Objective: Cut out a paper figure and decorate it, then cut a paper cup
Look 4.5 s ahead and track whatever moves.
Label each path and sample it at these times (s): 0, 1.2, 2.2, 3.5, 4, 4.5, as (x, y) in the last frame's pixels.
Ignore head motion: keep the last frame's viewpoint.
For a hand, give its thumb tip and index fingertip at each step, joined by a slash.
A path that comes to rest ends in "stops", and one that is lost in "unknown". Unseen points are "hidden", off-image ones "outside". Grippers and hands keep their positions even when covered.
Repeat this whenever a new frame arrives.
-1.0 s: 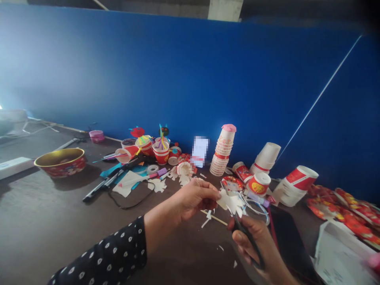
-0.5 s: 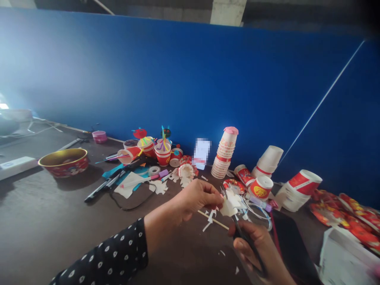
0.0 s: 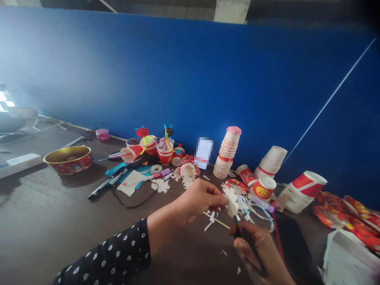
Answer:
black-handled scissors: (239, 230) hidden (235, 220) (240, 221) stops
white paper figure cutout: (231, 201) (232, 198) (223, 198) (230, 204) stops
left hand: (230, 201)/(225, 204) (230, 201)/(222, 202) (222, 192)/(219, 193) (227, 205)/(222, 204) (227, 202)/(222, 202) (225, 200)/(223, 199)

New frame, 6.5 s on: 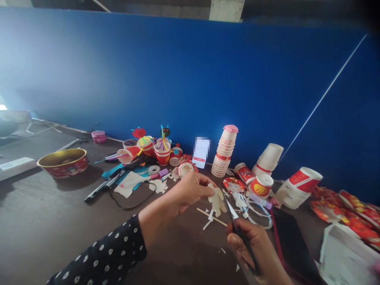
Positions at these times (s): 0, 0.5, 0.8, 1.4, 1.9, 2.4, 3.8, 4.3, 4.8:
white paper figure cutout: (217, 201) (216, 202) (216, 202) (215, 203) (216, 199) (218, 199) (224, 208) (225, 210) (226, 211)
left hand: (214, 194)/(217, 194) (214, 194)/(217, 193) (216, 193)/(216, 193) (220, 194)/(216, 195) (218, 189)/(215, 189) (218, 190)/(217, 190) (228, 200)/(226, 202) stops
right hand: (225, 232)/(228, 241) (225, 234)/(228, 242) (224, 233)/(227, 242) (224, 236)/(226, 241) (227, 229)/(228, 234) (222, 229)/(225, 230) (221, 232)/(225, 228) (221, 234)/(225, 228) (227, 235)/(227, 230)

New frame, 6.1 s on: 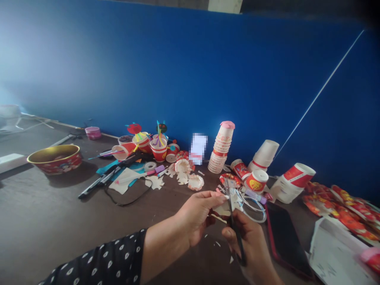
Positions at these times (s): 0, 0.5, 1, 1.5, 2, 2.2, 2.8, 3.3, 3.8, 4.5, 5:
right hand: (222, 229)/(220, 221) (224, 225)/(224, 221) (223, 229)/(224, 224) (225, 228)/(225, 225) (225, 227)/(225, 227) (225, 227)/(225, 228) (226, 230)/(225, 232) (229, 228)/(226, 233) (225, 227)/(223, 230) (224, 227)/(224, 232) (224, 229)/(225, 236)

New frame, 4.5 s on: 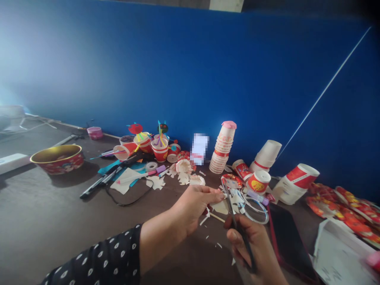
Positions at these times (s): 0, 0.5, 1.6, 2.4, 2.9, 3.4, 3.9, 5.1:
black-handled scissors: (233, 219) (233, 222) (230, 222) (230, 221) (230, 225) (228, 227) (234, 218) (246, 209)
white paper figure cutout: (221, 206) (218, 206) (215, 206) (216, 204) (213, 210) (211, 211) (213, 217) (227, 204)
left hand: (225, 195)/(224, 198) (224, 196)/(223, 199) (218, 198)/(218, 200) (221, 199)/(217, 199) (217, 201)/(216, 201) (214, 204)/(212, 202) (217, 209)/(215, 209) (226, 210)/(220, 214)
right hand: (226, 230)/(226, 234) (226, 232)/(227, 238) (217, 233)/(225, 236) (216, 234)/(224, 235) (219, 238)/(226, 242) (218, 241)/(225, 245) (222, 224)/(223, 225) (236, 207)/(233, 213)

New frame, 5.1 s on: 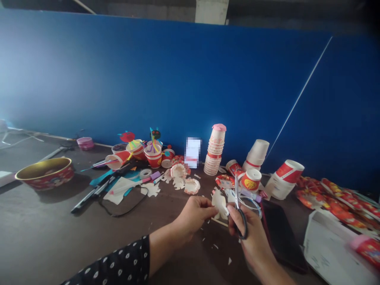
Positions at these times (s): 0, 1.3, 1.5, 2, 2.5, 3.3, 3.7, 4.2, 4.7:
black-handled scissors: (238, 207) (236, 211) (238, 209) (228, 215) (221, 223) (214, 226) (212, 227) (213, 234) (213, 234)
white paper figure cutout: (220, 204) (208, 202) (201, 195) (195, 189) (195, 187) (191, 185) (193, 188) (200, 197) (205, 203)
left hand: (219, 210)/(214, 215) (207, 197)/(206, 202) (202, 191)/(200, 194) (195, 183)/(194, 186) (195, 184)/(194, 185) (190, 178)/(188, 179) (195, 181)/(193, 182) (202, 189)/(199, 190) (208, 194)/(204, 195)
right hand: (228, 206)/(227, 213) (223, 210)/(231, 205) (227, 207)/(234, 204) (222, 220)/(229, 215) (219, 245)/(220, 227) (224, 239)/(212, 222) (222, 238)/(214, 229) (244, 209)/(238, 206) (243, 209)/(241, 214)

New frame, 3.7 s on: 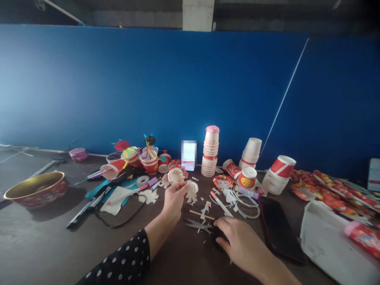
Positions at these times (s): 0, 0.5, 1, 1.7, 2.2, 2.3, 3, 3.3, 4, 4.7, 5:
white paper figure cutout: (191, 192) (198, 199) (203, 205) (207, 212) (218, 226) (220, 228) (216, 233) (213, 230) (216, 224) (220, 226) (221, 227)
narrow white paper strip: (246, 198) (246, 198) (242, 200) (238, 199) (236, 200) (234, 201) (232, 205) (233, 203) (241, 199) (233, 202) (233, 202)
left hand: (192, 184)/(190, 185) (199, 192)/(197, 193) (205, 196)/(201, 197) (210, 203)/(208, 197) (221, 213)/(215, 214) (223, 216)/(217, 213) (226, 213)/(218, 216) (224, 211)/(216, 216) (221, 209)/(219, 208) (224, 214)/(218, 212) (225, 216)/(219, 213)
right hand: (222, 238)/(214, 230) (242, 207)/(237, 204) (241, 208)/(239, 213) (235, 197)/(237, 201) (232, 201)/(230, 201) (231, 203)/(228, 202) (225, 209)/(224, 207) (225, 208)/(223, 204) (227, 205)/(229, 206) (222, 211)/(224, 216) (221, 211)/(224, 215)

